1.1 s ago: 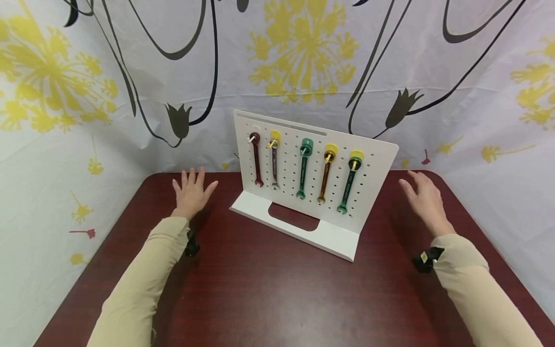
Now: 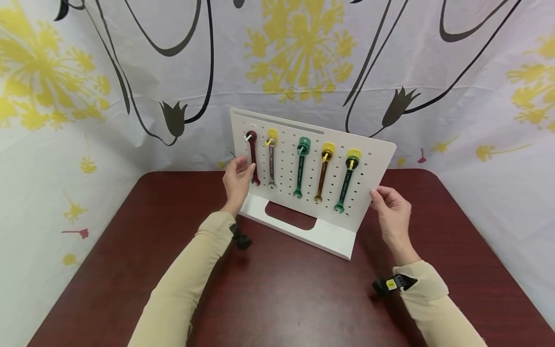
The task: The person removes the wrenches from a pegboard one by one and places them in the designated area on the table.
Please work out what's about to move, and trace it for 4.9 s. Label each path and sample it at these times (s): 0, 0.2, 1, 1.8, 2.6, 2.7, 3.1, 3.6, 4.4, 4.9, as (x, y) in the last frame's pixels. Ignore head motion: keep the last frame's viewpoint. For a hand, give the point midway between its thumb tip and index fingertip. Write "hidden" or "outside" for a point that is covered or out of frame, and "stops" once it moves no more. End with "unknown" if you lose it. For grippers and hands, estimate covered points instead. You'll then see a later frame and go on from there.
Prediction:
red wrench: (253, 158) (253, 158) (252, 159) (248, 170) (241, 175) (241, 174) (229, 176) (208, 198) (199, 216) (198, 218)
left hand: (255, 161) (256, 160) (258, 162) (254, 170) (247, 171) (246, 170) (234, 173) (214, 192) (204, 210) (204, 214)

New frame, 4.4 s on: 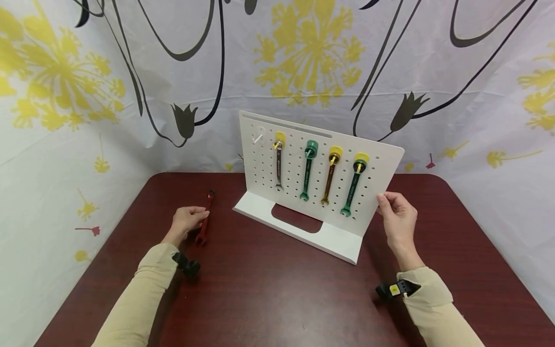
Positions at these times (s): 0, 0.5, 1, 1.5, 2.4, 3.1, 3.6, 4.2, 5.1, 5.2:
left hand: (212, 211) (211, 214) (210, 215) (210, 216) (250, 186) (280, 169) (284, 168) (285, 169) (285, 178) (284, 179)

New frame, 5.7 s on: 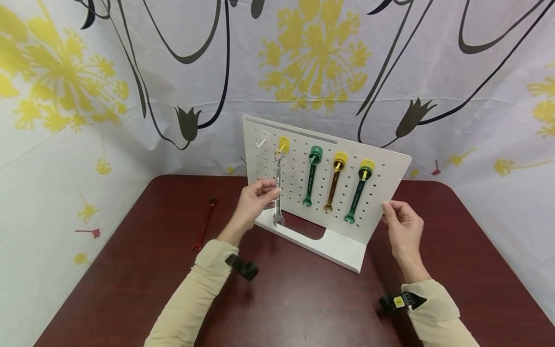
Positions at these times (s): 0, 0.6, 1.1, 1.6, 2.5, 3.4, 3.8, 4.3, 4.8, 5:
silver wrench: (278, 189) (276, 190) (272, 186) (266, 186) (220, 203) (197, 214) (191, 219) stops
left hand: (284, 188) (280, 188) (277, 185) (270, 184) (227, 199) (202, 209) (196, 213) (197, 218) stops

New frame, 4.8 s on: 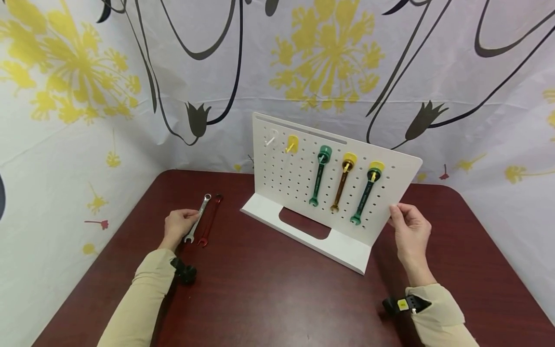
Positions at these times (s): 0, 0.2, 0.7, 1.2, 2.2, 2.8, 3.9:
left hand: (203, 215) (203, 215) (202, 215) (201, 210) (286, 190) (313, 187) (323, 184)

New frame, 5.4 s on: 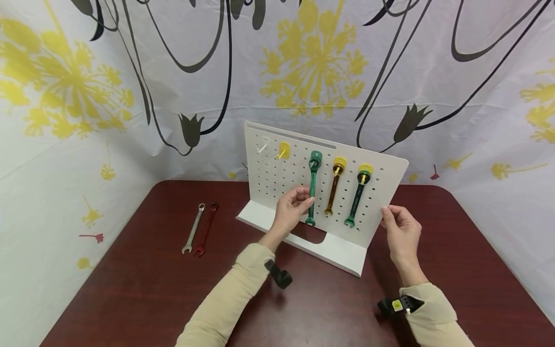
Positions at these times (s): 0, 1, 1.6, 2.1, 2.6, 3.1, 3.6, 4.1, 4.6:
green wrench: (312, 193) (307, 203) (302, 202) (281, 206) (244, 219) (204, 223) (184, 225) stops
left hand: (318, 196) (312, 205) (307, 202) (286, 207) (250, 216) (209, 219) (189, 220) (185, 224) (186, 225)

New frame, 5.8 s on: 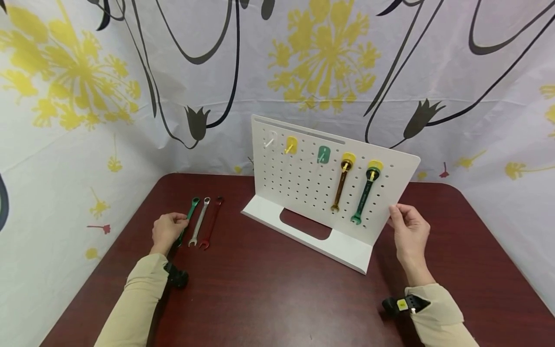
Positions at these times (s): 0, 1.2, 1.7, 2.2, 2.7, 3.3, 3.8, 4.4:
left hand: (191, 219) (232, 203) (266, 206) (299, 207) (325, 201) (341, 193) (344, 191) (345, 193)

